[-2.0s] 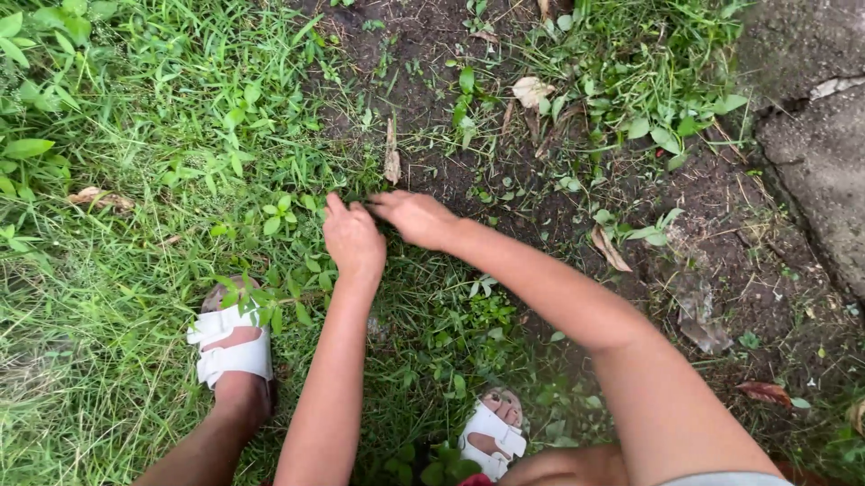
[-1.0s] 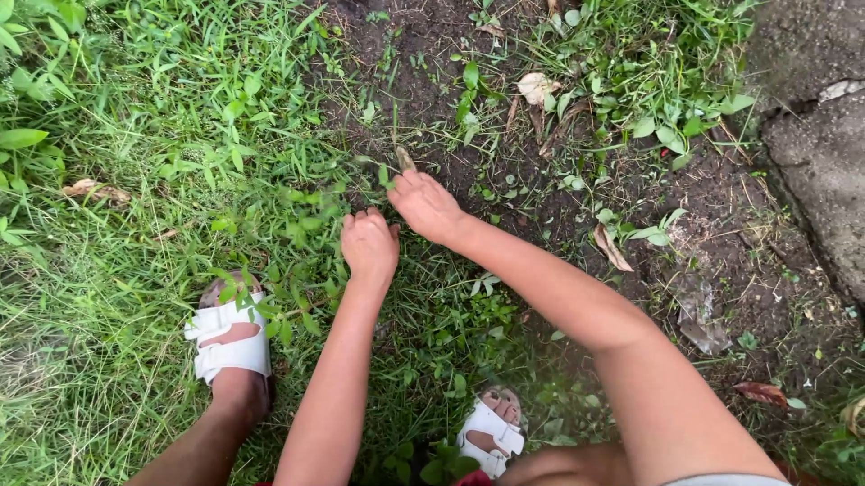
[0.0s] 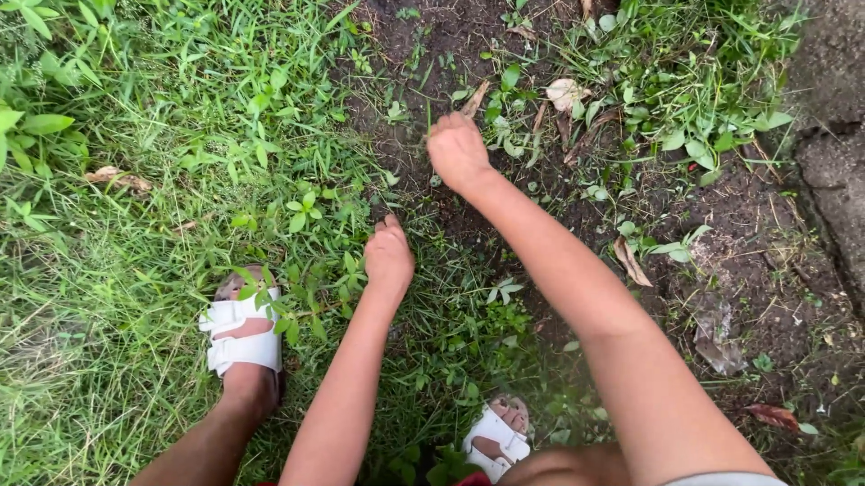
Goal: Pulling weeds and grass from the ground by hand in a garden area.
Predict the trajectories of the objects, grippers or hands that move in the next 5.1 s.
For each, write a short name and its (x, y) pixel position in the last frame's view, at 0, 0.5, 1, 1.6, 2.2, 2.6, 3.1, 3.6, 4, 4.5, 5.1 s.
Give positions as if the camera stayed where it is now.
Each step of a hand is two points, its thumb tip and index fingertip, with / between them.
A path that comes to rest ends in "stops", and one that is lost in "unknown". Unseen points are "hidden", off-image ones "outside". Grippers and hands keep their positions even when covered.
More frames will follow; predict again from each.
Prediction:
handful of small leafy weeds: (435, 126) (433, 125) (346, 108) (374, 93) (399, 79) (400, 83) (414, 53) (354, 35) (366, 72) (533, 190) (798, 59)
left hand: (396, 248)/(393, 232) (393, 248)/(392, 233) (390, 257)/(388, 233) (375, 255)/(387, 229) (390, 259)/(388, 235) (388, 263)/(389, 236) (383, 257)/(393, 231) (381, 271)/(395, 236) (383, 270)/(392, 235) (402, 238)/(392, 233) (408, 228)/(400, 210)
right hand: (437, 141)/(445, 140) (455, 143)/(437, 120) (369, 139)/(339, 116) (531, 104)/(508, 97) (367, 109)/(386, 93) (399, 100)/(402, 98) (418, 57)/(420, 36) (359, 52)/(355, 58) (365, 75)/(374, 83) (533, 200)/(545, 196) (817, 89)/(842, 34)

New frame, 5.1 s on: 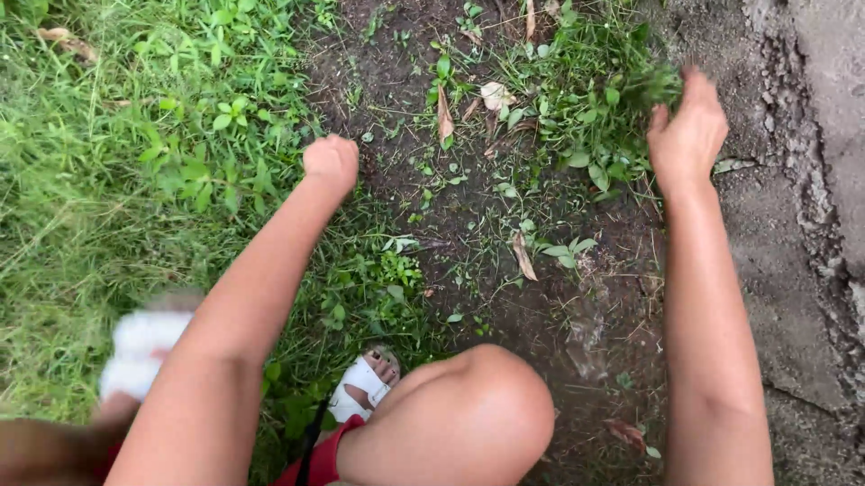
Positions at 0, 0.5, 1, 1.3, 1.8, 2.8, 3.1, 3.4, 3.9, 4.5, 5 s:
clump of long grass: hidden hidden hidden hidden hidden outside outside outside outside outside (560, 479)
left hand: (338, 171)/(337, 156) (330, 128)/(328, 125) (418, 236)/(422, 240) (472, 355)/(470, 359) (446, 362)/(450, 364) (445, 404)/(463, 403) (432, 428)/(433, 421) (447, 440)/(445, 430) (437, 442)/(427, 441) (421, 438)/(414, 435) (423, 439)/(416, 427)
right hand: (667, 115)/(682, 71) (468, 160)/(473, 148) (465, 282)/(474, 283) (509, 407)/(517, 410) outside (439, 427)/(438, 423) (440, 455)/(439, 457) (493, 453)/(506, 450) outside outside (530, 459)/(545, 445)

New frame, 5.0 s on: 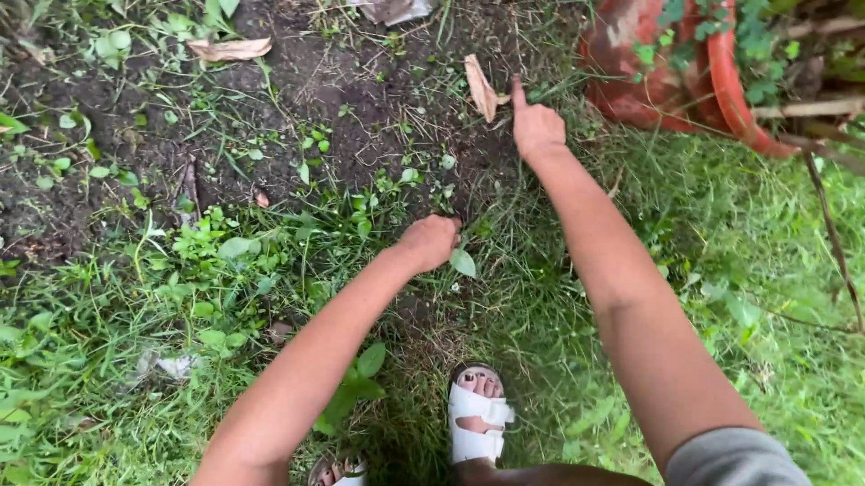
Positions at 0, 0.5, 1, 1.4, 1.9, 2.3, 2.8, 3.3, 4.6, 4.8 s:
clump of long grass: (543, 94) (561, 136) (568, 62) (567, 105) (614, 195) (565, 263) (517, 268) (512, 264) (513, 231) (548, 209)
left hand: (458, 247)/(447, 250) (458, 246)/(450, 248) (447, 248)/(444, 249) (454, 252)/(445, 254) (461, 263)/(457, 258) (445, 264)/(455, 254) (460, 283)/(453, 268) (428, 288)/(446, 267) (424, 237)/(422, 236) (410, 208)/(396, 188)
right hand: (525, 124)/(518, 99) (544, 171)/(550, 175) (564, 116)/(560, 82) (551, 129)/(553, 134) (593, 228)/(603, 241) (503, 276)/(513, 274) (511, 285)/(507, 289) (515, 270)/(516, 279) (473, 245)/(478, 243) (527, 225)/(540, 226)

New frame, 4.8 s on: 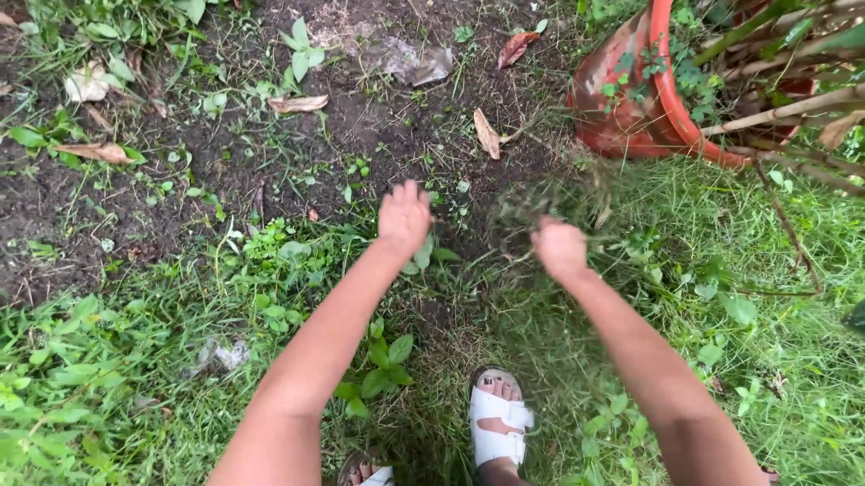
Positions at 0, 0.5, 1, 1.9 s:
clump of long grass: (543, 216) (536, 231) (541, 146) hidden
broad-leaved green weed tuft: (378, 223) (350, 237) (370, 246) (395, 246)
left hand: (428, 223)/(416, 208) (396, 256)/(371, 231) (381, 243)/(375, 248) (361, 234)/(365, 249)
right hand: (529, 239)/(540, 240) (535, 256)/(547, 253) (527, 179)/(542, 179) (426, 253)/(413, 250)

